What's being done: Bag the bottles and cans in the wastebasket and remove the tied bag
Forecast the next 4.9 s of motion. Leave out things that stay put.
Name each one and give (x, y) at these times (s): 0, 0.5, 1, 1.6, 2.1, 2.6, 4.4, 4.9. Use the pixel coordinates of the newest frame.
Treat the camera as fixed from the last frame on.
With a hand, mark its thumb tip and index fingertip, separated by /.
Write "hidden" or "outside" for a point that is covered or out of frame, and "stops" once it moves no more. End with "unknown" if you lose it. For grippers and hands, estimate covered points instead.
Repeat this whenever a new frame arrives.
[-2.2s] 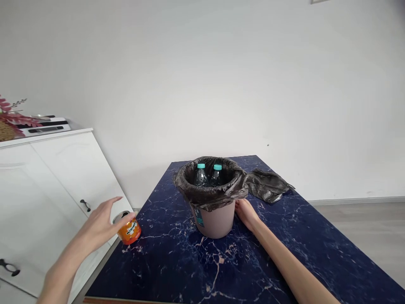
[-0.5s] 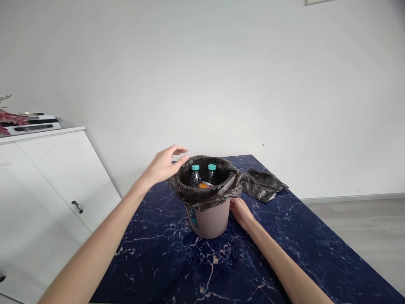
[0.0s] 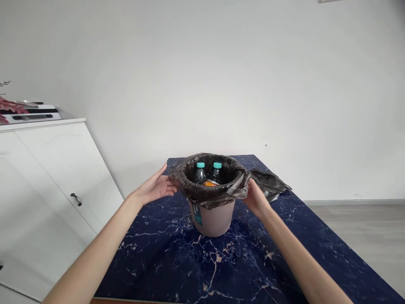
filled black trash bag: (210, 186) (211, 172) (210, 159) (213, 178) (214, 176) (211, 159) (202, 174) (214, 178)
left hand: (170, 163)/(176, 179) (182, 156)/(177, 156) (163, 144)/(154, 146) (148, 172)/(146, 165) (178, 183)/(184, 159) (176, 137)/(194, 137) (217, 191)/(186, 162) (217, 179)/(220, 179)
right hand: (242, 175)/(237, 179) (243, 148)/(251, 140) (277, 134)/(296, 130) (307, 194)/(306, 192) (251, 210)/(241, 182) unknown

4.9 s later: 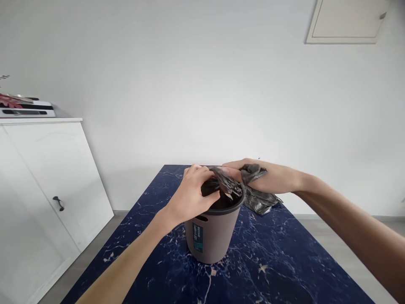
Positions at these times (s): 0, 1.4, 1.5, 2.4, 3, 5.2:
filled black trash bag: (221, 187) (211, 184) (211, 184) (210, 188) (202, 190) hidden
left hand: (221, 189)/(223, 188) (212, 163)/(218, 159) (213, 162)/(216, 158) (185, 171)/(177, 181) (188, 169)/(180, 181) (187, 225)/(189, 230)
right hand: (222, 179)/(224, 191) (222, 160)/(205, 148) (221, 160)/(206, 148) (249, 188)/(235, 181) (208, 194)/(212, 185) unknown

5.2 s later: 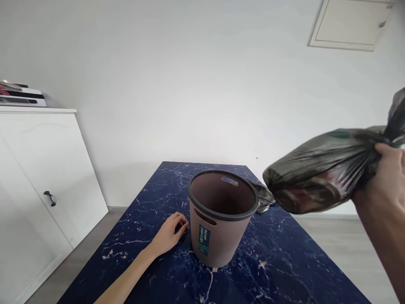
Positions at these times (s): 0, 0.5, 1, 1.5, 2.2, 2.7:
filled black trash bag: hidden (303, 228) (290, 233) stops
mauve plastic wastebasket: (220, 225) (220, 225) (220, 225) (220, 225) (201, 199) (200, 199)
left hand: (188, 222)/(189, 227) (188, 222)/(188, 227) (189, 222)/(190, 226) (188, 222)/(189, 222) (175, 214)/(176, 211) (177, 216)/(177, 211)

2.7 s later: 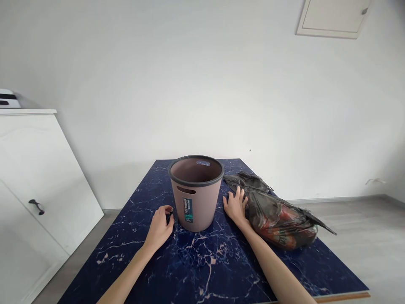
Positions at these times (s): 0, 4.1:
empty black trash bag: (247, 182) (204, 246)
left hand: (173, 215)/(173, 210) (148, 263)/(154, 257)
right hand: (226, 198)/(231, 194) (231, 262)/(227, 293)

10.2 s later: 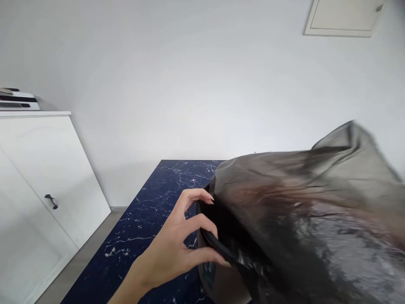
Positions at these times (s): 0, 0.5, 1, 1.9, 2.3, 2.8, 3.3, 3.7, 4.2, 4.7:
mauve plastic wastebasket: (225, 266) (238, 268) (215, 222) (215, 221) (215, 220) (215, 220) (215, 220) (215, 220) (214, 208) (214, 202)
empty black trash bag: hidden hidden hidden (227, 186) (215, 191) (216, 183) (219, 194) (221, 194) (214, 191) (214, 192)
left hand: (225, 255)/(215, 243) (235, 265)/(222, 251) (208, 210)/(203, 203) (230, 204)/(223, 175) (191, 157)/(185, 165) (179, 157)/(177, 164) (186, 184)/(185, 185) (192, 180)/(183, 159) (206, 214)/(186, 176) (191, 224)/(185, 191)

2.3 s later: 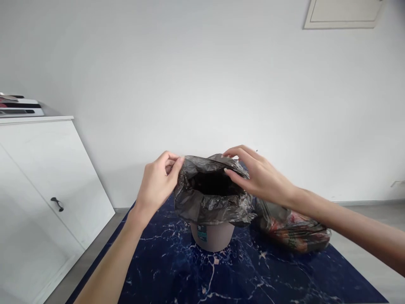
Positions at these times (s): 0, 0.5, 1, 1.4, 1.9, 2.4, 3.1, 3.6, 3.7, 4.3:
mauve plastic wastebasket: (213, 228) (213, 228) (213, 228) (213, 228) (214, 208) (214, 202) (238, 178) (257, 172) stops
empty black trash bag: (214, 191) (216, 182) (220, 193) (220, 193) (214, 191) (213, 192) (238, 171) (258, 165) stops
left hand: (188, 157)/(184, 166) (178, 157)/(177, 164) (187, 185)/(186, 185) (191, 180)/(183, 159) (206, 214)/(186, 177) (193, 224)/(186, 192) (189, 211)/(187, 199) (190, 212)/(188, 201) stops
right hand: (227, 171)/(221, 161) (227, 153)/(227, 159) unknown

